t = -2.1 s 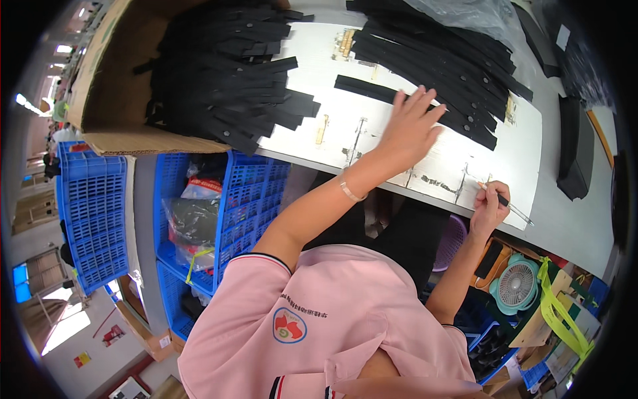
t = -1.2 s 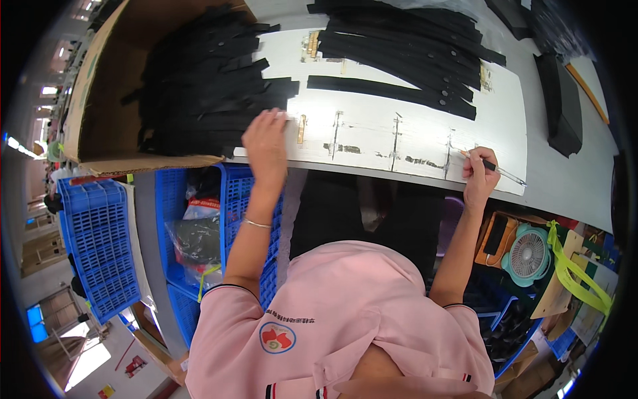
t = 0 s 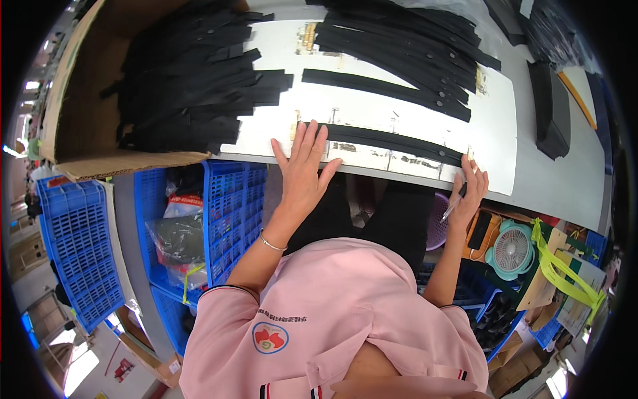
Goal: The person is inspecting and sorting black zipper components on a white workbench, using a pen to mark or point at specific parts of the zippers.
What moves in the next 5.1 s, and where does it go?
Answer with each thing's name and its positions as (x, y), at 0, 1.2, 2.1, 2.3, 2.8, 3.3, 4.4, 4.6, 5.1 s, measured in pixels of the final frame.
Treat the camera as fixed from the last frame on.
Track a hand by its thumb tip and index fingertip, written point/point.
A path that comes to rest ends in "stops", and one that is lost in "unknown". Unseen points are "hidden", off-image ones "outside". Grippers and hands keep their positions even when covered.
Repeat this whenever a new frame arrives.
marking pen with black grip: (457, 199) (378, 130) (431, 142) (432, 143) (429, 143) (425, 142) (466, 155) (474, 161) (476, 164)
right hand: (458, 173)/(465, 159) (348, 126)/(349, 126) (408, 131)/(404, 136) (406, 132)/(403, 138) (404, 132)/(402, 138) (400, 140)/(398, 147) (447, 143)/(443, 147) (453, 149)/(447, 153) (455, 154)/(450, 157)

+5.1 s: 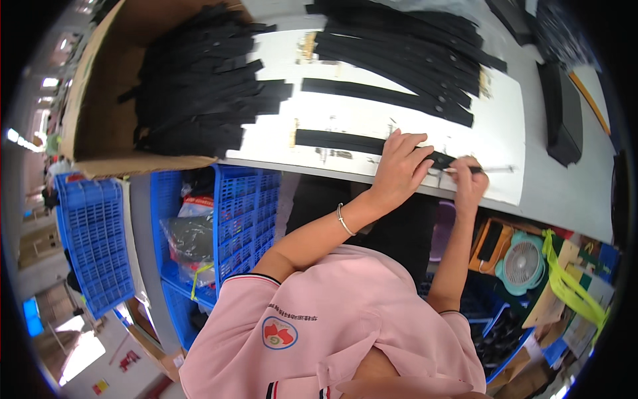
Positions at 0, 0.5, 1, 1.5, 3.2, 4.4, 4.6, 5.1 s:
marking pen with black grip: (478, 170) (452, 158) (457, 159) (429, 198) (378, 139) (427, 149) stops
black zipper: (381, 146) (376, 126) (390, 103) stops
black zipper: hidden hidden (282, 129) (363, 144) (376, 145) (378, 146) stops
left hand: (423, 163)/(428, 151) (235, 117)/(234, 99) (306, 127)/(308, 125) (368, 171)/(370, 147) (337, 166)/(327, 138) (338, 169)/(329, 139) (370, 176)/(367, 146) (373, 173)/(374, 151)
right hand: (456, 160)/(451, 163) (433, 142)/(446, 132) (447, 131)/(455, 124) (422, 179)/(433, 166) (343, 129)/(345, 128) (405, 135)/(403, 141) (401, 134)/(400, 140) (396, 141)/(394, 150)

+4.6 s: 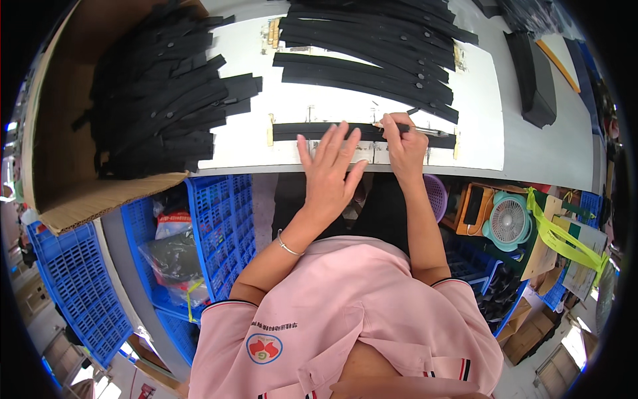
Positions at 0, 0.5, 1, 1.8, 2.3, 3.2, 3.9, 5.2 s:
marking pen with black grip: (411, 129) (409, 130) (467, 140) (451, 139) (450, 141) (467, 147) (468, 128) (468, 137)
black zipper: (363, 132) (367, 132) (365, 131) (366, 134) (366, 132) (382, 32) hidden hidden
bunch of black zippers: hidden hidden hidden hidden hidden (192, 113) (192, 113) (212, 113)
left hand: (359, 163)/(354, 133) (361, 160)/(360, 137) (357, 160)/(357, 138) (415, 145)/(418, 135) (415, 144)/(418, 134) (421, 57)/(416, 35) (378, 395)/(386, 392) (228, 93)/(203, 85)
right hand: (386, 117)/(385, 123) (382, 124)/(380, 134) (446, 127)/(437, 132) (433, 126)/(429, 133) (432, 132)/(428, 140) (448, 134)/(440, 140) (451, 116)/(444, 121) (451, 122)/(443, 121)

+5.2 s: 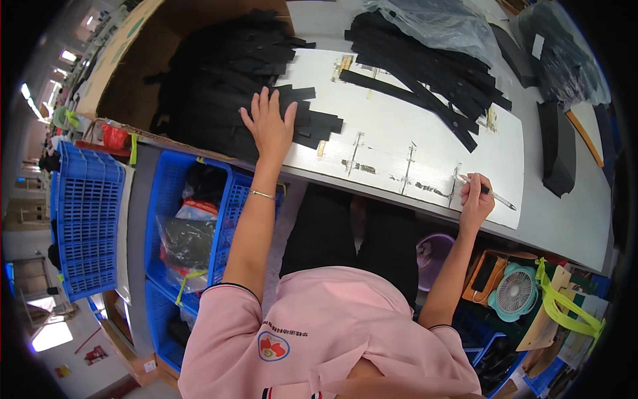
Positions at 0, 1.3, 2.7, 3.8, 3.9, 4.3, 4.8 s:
marking pen with black grip: (488, 192) (414, 211) (465, 215) (394, 159) (392, 160) (393, 163) (448, 184)
bunch of black zippers: (274, 118) (336, 137) (299, 119) stops
black zipper: hidden hidden (377, 162) (397, 168) stops
left hand: (293, 105)/(274, 91) (388, 157)/(390, 144) (351, 182)/(346, 153) unknown
right hand: (475, 176)/(469, 174) (413, 190)/(416, 178) (449, 189)/(449, 177) (371, 151)/(372, 153) (368, 153)/(369, 156) (371, 157)/(371, 158) (421, 169)/(425, 168)

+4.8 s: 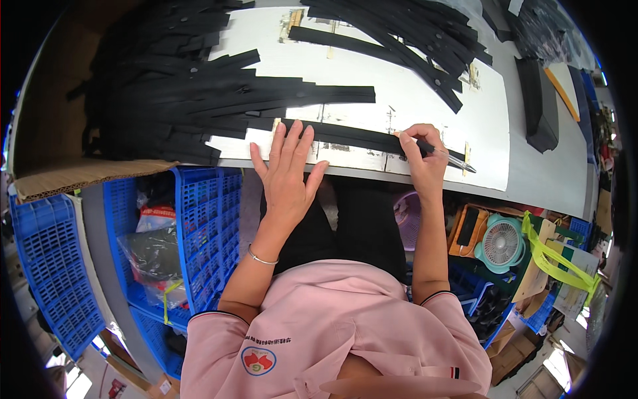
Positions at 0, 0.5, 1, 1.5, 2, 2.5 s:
marking pen with black grip: (435, 152) (426, 151) (429, 156) (422, 158) (478, 166) (468, 162)
left hand: (323, 163)/(309, 131) (331, 165)/(318, 131) (377, 149)/(379, 143) (377, 149)/(379, 143) (372, 149)/(374, 144) (419, 159)/(424, 150)
right hand: (401, 136)/(405, 135) (393, 137)/(397, 139) (395, 141)/(399, 144) (392, 145)/(395, 151) (453, 144)/(450, 149) (446, 145)/(445, 151)

